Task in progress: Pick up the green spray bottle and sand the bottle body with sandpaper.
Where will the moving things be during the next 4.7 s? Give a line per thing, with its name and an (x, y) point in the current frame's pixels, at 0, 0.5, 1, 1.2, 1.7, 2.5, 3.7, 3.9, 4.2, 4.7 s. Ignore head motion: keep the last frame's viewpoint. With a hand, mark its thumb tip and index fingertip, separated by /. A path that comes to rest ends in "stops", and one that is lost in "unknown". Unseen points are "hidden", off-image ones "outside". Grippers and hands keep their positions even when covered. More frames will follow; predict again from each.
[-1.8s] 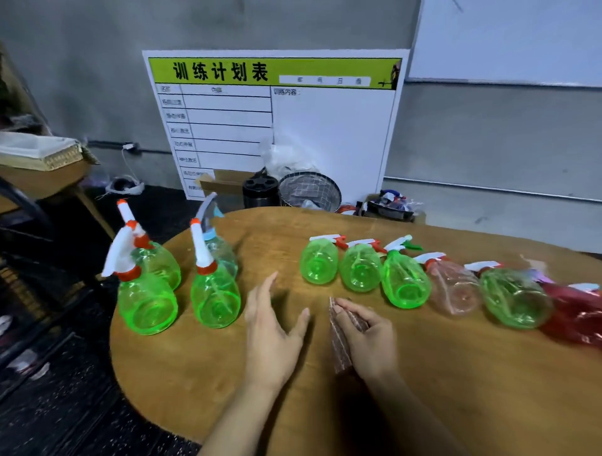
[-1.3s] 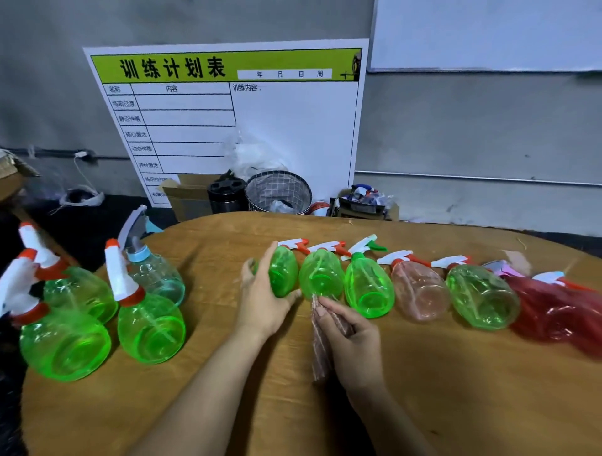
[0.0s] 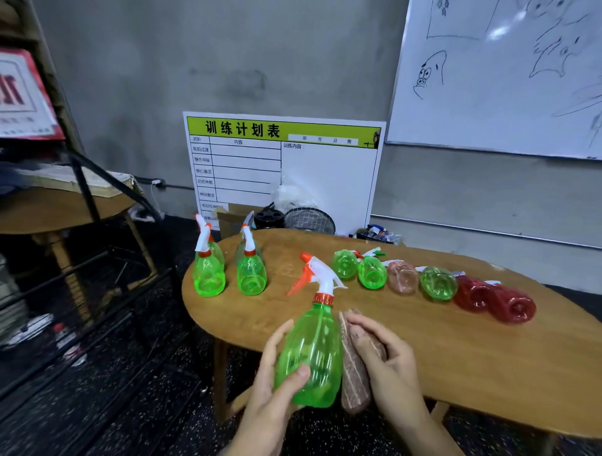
green spray bottle with white and orange trigger: (314, 346) (283, 433) (272, 448) (268, 450) (270, 443) (264, 446) (264, 432) (265, 435) (268, 448) (264, 435)
folded brown patterned sanding cloth: (354, 367) (307, 411) (283, 434) (288, 434) (296, 419) (306, 419) (275, 455) outside (293, 427) (279, 447)
left hand: (320, 376)/(301, 324) (272, 423)/(278, 380) (251, 434)/(265, 399) (247, 440)/(265, 401) (239, 429)/(265, 396) outside/(266, 398) (241, 440)/(261, 397) (241, 438)/(261, 396) (253, 432)/(268, 398) (243, 445)/(267, 401)
right hand: (352, 336)/(343, 320) (301, 387)/(283, 368) (280, 426)/(263, 402) (281, 405)/(269, 384) (285, 390)/(276, 371) (305, 378)/(291, 361) outside/(236, 455) outside (286, 396)/(275, 374) outside/(247, 444)

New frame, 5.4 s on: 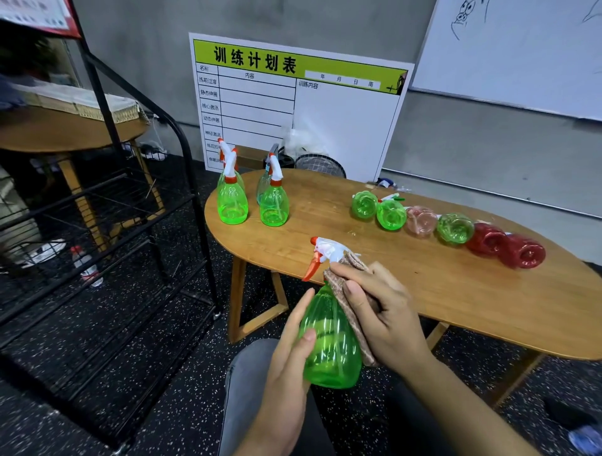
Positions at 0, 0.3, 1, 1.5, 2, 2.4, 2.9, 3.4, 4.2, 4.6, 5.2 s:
green spray bottle with white and orange trigger: (329, 327) (318, 316) (319, 317) (320, 327) (319, 328) (323, 322) (313, 327) (322, 330) (316, 328) (318, 315) (324, 326)
folded brown patterned sanding cloth: (349, 304) (332, 347) (331, 349) (342, 320) (339, 333) (360, 311) (333, 328) (342, 317) (338, 326) (329, 334) (351, 312)
left hand: (323, 333)/(317, 293) (295, 320)/(307, 289) (294, 321)/(309, 292) (300, 319)/(313, 292) (298, 320)/(311, 294) (324, 325)/(311, 289) (300, 317)/(305, 291) (304, 319)/(314, 294) (296, 321)/(310, 294) (295, 320)/(309, 294) (319, 323)/(311, 288)
right hand: (351, 281)/(336, 261) (313, 364)/(296, 344) (312, 367)/(295, 347) (341, 291)/(328, 274) (339, 307)/(324, 288) (362, 277)/(348, 262) (328, 310)/(314, 289) (341, 289)/(325, 274) (335, 300)/(321, 282) (320, 347)/(304, 328) (354, 280)/(340, 262)

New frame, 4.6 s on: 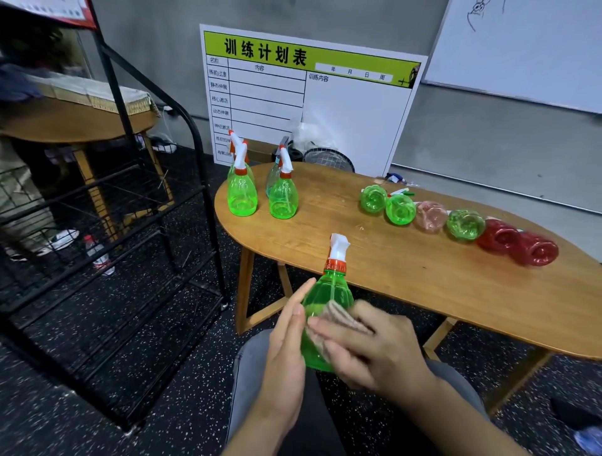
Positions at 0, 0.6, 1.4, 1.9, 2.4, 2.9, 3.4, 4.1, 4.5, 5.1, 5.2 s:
green spray bottle with white and orange trigger: (327, 304) (333, 314) (334, 322) (330, 307) (326, 305) (329, 317) (329, 311) (328, 312) (330, 304) (329, 306) (329, 310)
folded brown patterned sanding cloth: (339, 322) (361, 302) (351, 313) (337, 346) (338, 326) (350, 316) (351, 309) (348, 308) (339, 329) (336, 342) (343, 321)
left hand: (305, 308)/(319, 283) (329, 311)/(321, 278) (317, 313)/(330, 288) (306, 309)/(322, 285) (299, 307)/(316, 284) (327, 304)/(320, 282) (324, 312)/(322, 277) (311, 309)/(318, 279) (309, 303)/(318, 279) (308, 309)/(318, 281) (316, 307)/(323, 284)
right hand: (329, 335)/(314, 315) (364, 270)/(350, 253) (346, 291)/(329, 276) (321, 360)/(306, 343) (324, 338)/(309, 320) (349, 284)/(336, 269) (351, 276)/(338, 258) (347, 276)/(335, 260) (328, 340)/(313, 322) (324, 358)/(309, 338) (339, 318)/(324, 298)

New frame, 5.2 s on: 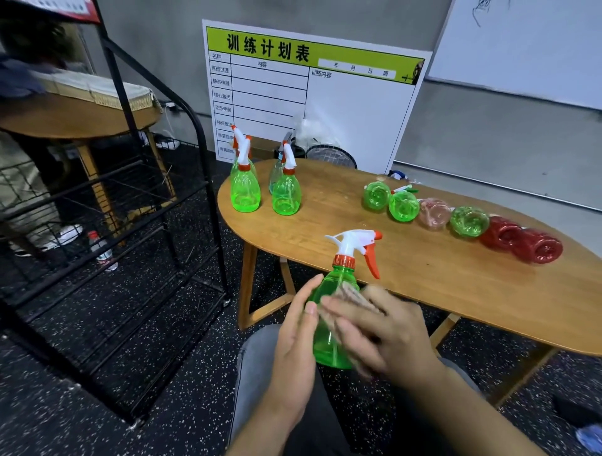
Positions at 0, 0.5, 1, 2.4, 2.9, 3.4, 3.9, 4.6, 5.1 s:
folded brown patterned sanding cloth: (347, 315) (367, 306) (347, 310) (342, 334) (343, 312) (356, 320) (365, 311) (357, 305) (356, 313)
left hand: (321, 301)/(327, 279) (341, 315)/(321, 272) (315, 301)/(322, 273) (298, 299)/(315, 273) (308, 303)/(323, 279) (349, 312)/(322, 272) (326, 308)/(333, 279) (323, 296)/(328, 275) (323, 300)/(325, 278)
right hand: (343, 311)/(328, 292) (378, 272)/(361, 254) (335, 311)/(325, 281) (329, 352)/(317, 319) (325, 308)/(315, 282) (345, 330)/(335, 298) (361, 287)/(349, 261) (352, 274)/(340, 251) (342, 291)/(329, 273)

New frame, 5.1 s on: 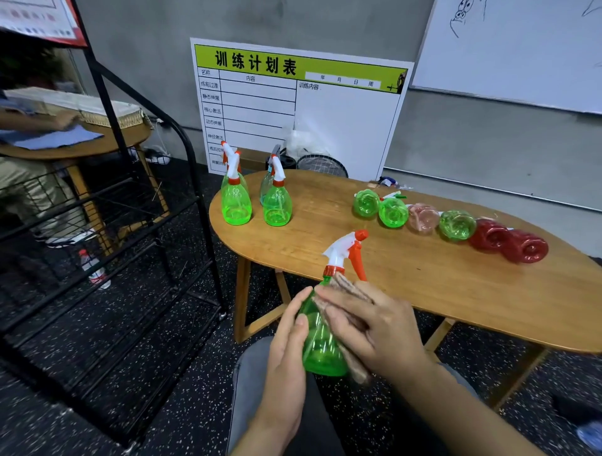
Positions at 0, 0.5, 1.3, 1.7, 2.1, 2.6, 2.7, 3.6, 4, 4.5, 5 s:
green spray bottle with white and orange trigger: (323, 319) (320, 306) (326, 311) (320, 306) (319, 310) (321, 319) (317, 314) (333, 316) (322, 312) (321, 320) (324, 318)
folded brown patterned sanding cloth: (345, 323) (332, 337) (352, 307) (332, 334) (334, 331) (343, 315) (336, 325) (360, 303) (336, 346) (344, 322) (351, 308)
left hand: (313, 311)/(315, 289) (294, 311)/(308, 288) (316, 312)/(315, 284) (301, 314)/(310, 284) (302, 316)/(310, 286) (307, 316)/(314, 287) (303, 314)/(311, 287) (325, 323)/(320, 283) (305, 317)/(313, 284) stops
right hand: (331, 302)/(318, 284) (317, 354)/(302, 336) (355, 276)/(340, 259) (317, 351)/(298, 334) (321, 329)/(308, 306) (339, 286)/(327, 268) (325, 319)/(313, 297) (362, 274)/(350, 256) (321, 362)/(304, 344) (338, 299)/(323, 279) (351, 285)/(340, 262)

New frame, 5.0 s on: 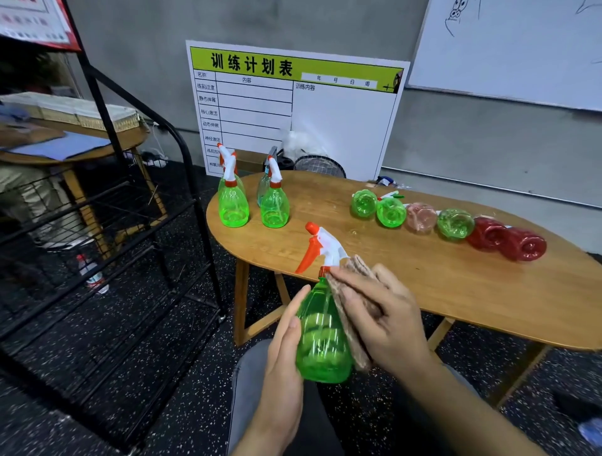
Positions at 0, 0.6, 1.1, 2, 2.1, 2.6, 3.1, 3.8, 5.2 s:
folded brown patterned sanding cloth: (349, 311) (354, 334) (351, 308) (366, 265) (361, 264) (342, 255) (358, 244) (376, 259) (371, 243)
left hand: (306, 321)/(316, 290) (338, 324)/(311, 289) (338, 345)/(316, 294) (341, 347)/(318, 293) (340, 347)/(318, 294) (347, 354)/(324, 302) (347, 356)/(326, 300) (342, 352)/(323, 298) (348, 360)/(327, 303)
right hand: (348, 288)/(337, 265) (351, 313)/(341, 289) (339, 294)/(329, 274) (347, 253)/(342, 234) (343, 259)/(337, 241) (330, 266)/(326, 248) (340, 249)/(339, 233) (357, 244)/(353, 224) (351, 226)/(349, 207)

